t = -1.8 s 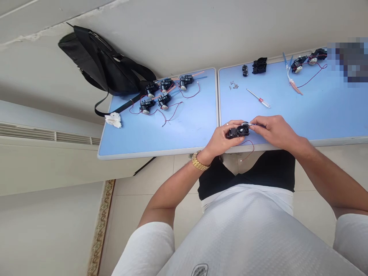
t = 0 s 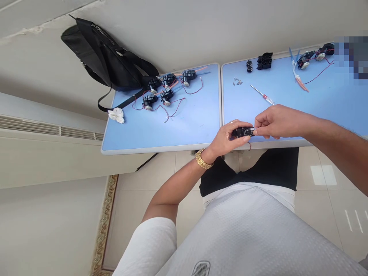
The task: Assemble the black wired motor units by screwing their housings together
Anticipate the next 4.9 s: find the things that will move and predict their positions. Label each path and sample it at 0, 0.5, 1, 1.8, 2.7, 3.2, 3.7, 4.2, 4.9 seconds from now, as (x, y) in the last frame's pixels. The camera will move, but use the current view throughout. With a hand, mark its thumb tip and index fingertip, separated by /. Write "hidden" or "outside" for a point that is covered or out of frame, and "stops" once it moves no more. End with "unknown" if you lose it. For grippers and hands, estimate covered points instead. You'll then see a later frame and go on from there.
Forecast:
left hand: (252, 138)/(253, 128) (248, 133)/(248, 127) (246, 133)/(248, 129) (248, 134)/(248, 132) (248, 140)/(249, 135) (245, 133)/(248, 131) (248, 133)/(248, 129) stops
right hand: (252, 136)/(263, 137) (249, 133)/(261, 139) (250, 130)/(257, 141) (252, 133)/(257, 142) (254, 136)/(258, 143) (257, 128)/(255, 131) (253, 136)/(252, 139) (254, 135)/(257, 142) (256, 136)/(253, 140)

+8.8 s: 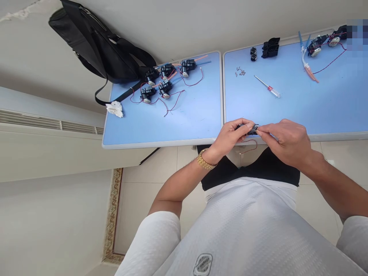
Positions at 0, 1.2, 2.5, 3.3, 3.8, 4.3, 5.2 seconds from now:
black wired motor unit: (247, 129) (246, 130) (244, 133) (240, 124) (238, 107) (240, 97) (239, 101)
screwdriver with clear and red handle: (268, 87) (268, 87) (268, 87) (268, 87) (268, 87) (274, 63) (270, 35)
left hand: (255, 124)/(254, 129) (253, 122)/(250, 130) (256, 137)/(253, 130) (244, 119)/(246, 120) (241, 99)/(246, 108) (249, 96)/(251, 100) (249, 106)/(250, 99)
right hand: (262, 131)/(261, 136) (260, 133)/(254, 134) (258, 134)/(258, 138) (271, 117)/(272, 118) (268, 95)/(271, 85) (275, 69)/(281, 72) (273, 35)/(275, 35)

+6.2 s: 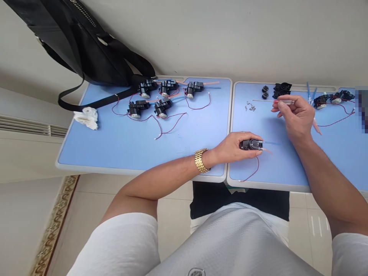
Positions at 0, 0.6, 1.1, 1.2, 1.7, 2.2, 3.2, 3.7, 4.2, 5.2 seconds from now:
black wired motor unit: (251, 145) (247, 140) stops
screwdriver with clear and red handle: (275, 102) (283, 113) (283, 114) (283, 114) (282, 114) (285, 113) (284, 115) (286, 114) (288, 117) (288, 118)
left hand: (262, 154)/(263, 144) (258, 149)/(261, 133) (257, 149)/(261, 133) (257, 149)/(261, 133) (257, 147)/(261, 132) (258, 147)/(261, 134) (257, 146)/(260, 131) (258, 149)/(263, 132) stops
right hand: (277, 101)/(279, 99) (289, 104)/(289, 109) (290, 105)/(288, 109) (289, 105)/(288, 110) (288, 106)/(286, 111) (291, 104)/(290, 109) (289, 105)/(289, 111) (293, 104)/(292, 110) (293, 110)/(293, 113) (292, 110)/(292, 113)

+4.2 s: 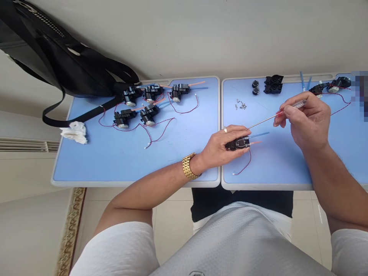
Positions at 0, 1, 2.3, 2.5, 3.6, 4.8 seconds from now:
screwdriver with clear and red handle: (276, 116) (276, 117) (274, 118) (277, 116) (275, 115) (275, 138)
right hand: (281, 108)/(282, 110) (281, 108)/(281, 111) (278, 111)/(279, 113) (282, 110)/(282, 113) (278, 107)/(279, 110) (273, 134)/(272, 133)

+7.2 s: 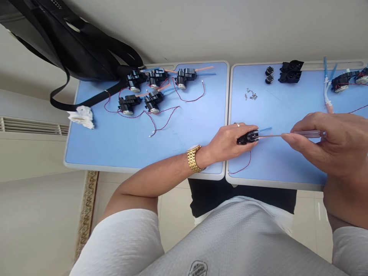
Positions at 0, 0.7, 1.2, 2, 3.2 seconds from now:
black wired motor unit: (248, 138) (248, 138) (247, 139) (248, 138) (259, 123)
screwdriver with clear and red handle: (289, 136) (288, 134) (288, 133) (291, 130) (299, 109)
left hand: (256, 143)/(259, 130) (256, 143)/(259, 131) (256, 143)/(259, 131) (257, 143)/(260, 130) (266, 132)/(270, 118)
right hand: (281, 130)/(295, 136) (284, 131)/(289, 133) (283, 128)/(297, 133) (295, 126)/(287, 131) (280, 106)/(298, 111)

